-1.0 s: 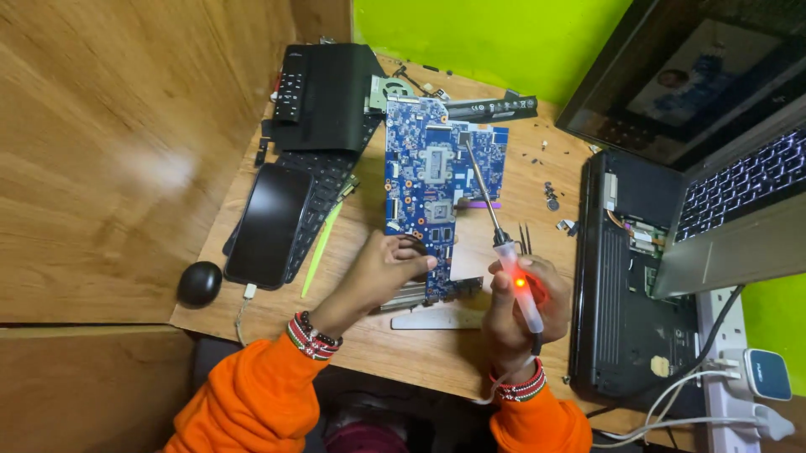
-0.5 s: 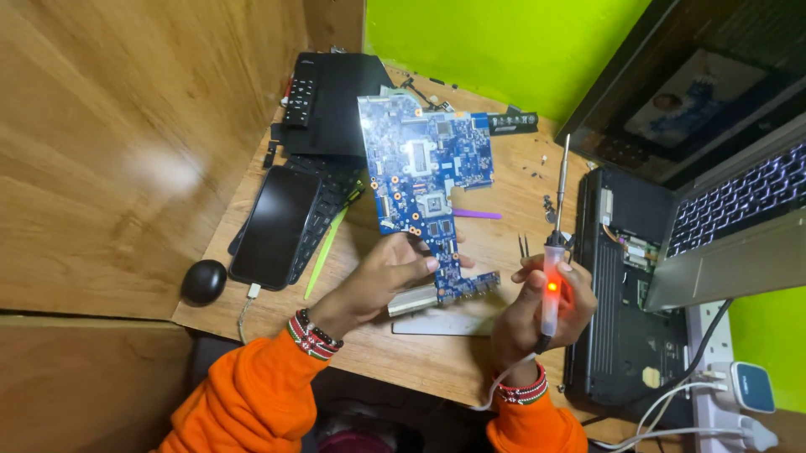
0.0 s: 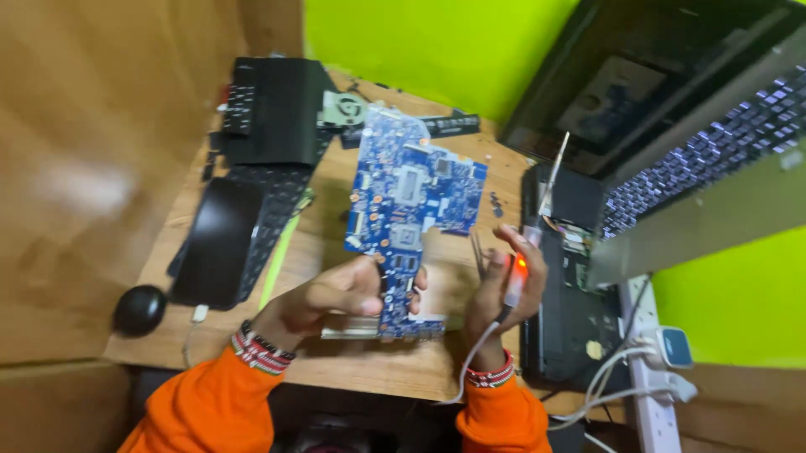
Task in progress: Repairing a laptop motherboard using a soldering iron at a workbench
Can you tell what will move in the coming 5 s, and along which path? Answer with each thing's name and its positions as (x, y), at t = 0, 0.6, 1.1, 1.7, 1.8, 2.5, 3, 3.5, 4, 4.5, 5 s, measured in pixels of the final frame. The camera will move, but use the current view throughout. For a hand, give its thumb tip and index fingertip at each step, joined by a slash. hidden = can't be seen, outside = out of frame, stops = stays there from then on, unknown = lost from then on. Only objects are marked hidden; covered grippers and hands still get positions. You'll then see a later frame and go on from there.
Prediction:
blue laptop motherboard: (407, 210) (432, 246) (416, 234) (376, 218) (374, 216) (365, 218) (361, 220) stops
soldering iron with glowing translucent handle: (531, 237) (526, 234) (508, 242) (497, 262) (487, 265) (519, 254) (475, 263) stops
left hand: (384, 307)/(422, 284) (381, 276)/(403, 291) (397, 273)/(408, 255) (373, 254)/(364, 246) (370, 253)/(363, 242) (371, 236)/(372, 222) (360, 232)/(362, 252) (351, 237)/(350, 252) (365, 225)/(363, 245) (354, 237)/(353, 256) (356, 235)/(355, 251)
right hand: (497, 251)/(513, 239) (488, 247)/(507, 229) (477, 254)/(493, 237) (484, 276)/(487, 257) (476, 275)/(485, 260) (509, 267)/(510, 255) (478, 273)/(487, 270) stops

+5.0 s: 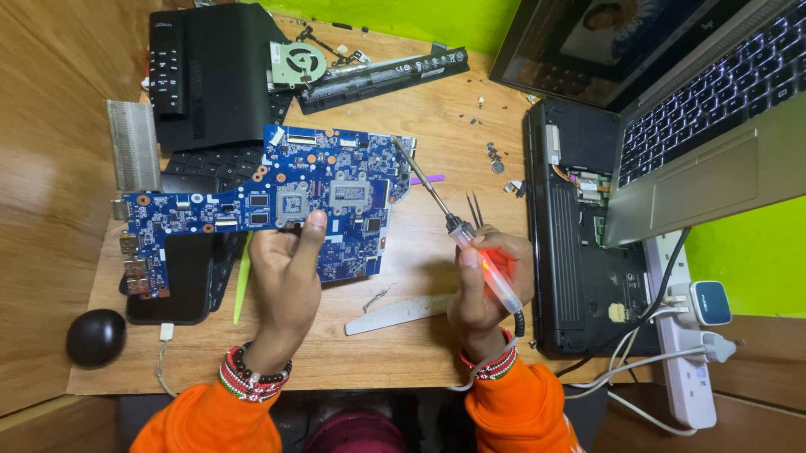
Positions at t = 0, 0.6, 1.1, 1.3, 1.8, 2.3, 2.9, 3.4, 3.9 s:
blue laptop motherboard: (319, 201) (318, 201) (318, 201) (319, 201) (319, 200) (322, 200) (340, 203) (391, 219) (377, 211)
soldering iron with glowing translucent handle: (462, 235) (462, 235) (459, 236) (460, 235) (461, 236) (508, 223) (498, 205) (494, 203) (465, 192)
left hand: (317, 216)/(321, 235) (316, 215)/(321, 228) (318, 214)/(323, 220) (318, 213)/(323, 218) (318, 216)/(324, 218) (323, 208)/(316, 181) (343, 219)/(336, 200) (399, 263)/(384, 238) (379, 251)/(376, 236)
right hand: (469, 248)/(475, 248) (468, 250)/(474, 247) (467, 249)/(473, 247) (467, 249)/(472, 246) (470, 250)/(476, 249) (532, 241)/(532, 232) (506, 221)/(519, 215) (495, 217)/(511, 211) (456, 204)/(471, 193)

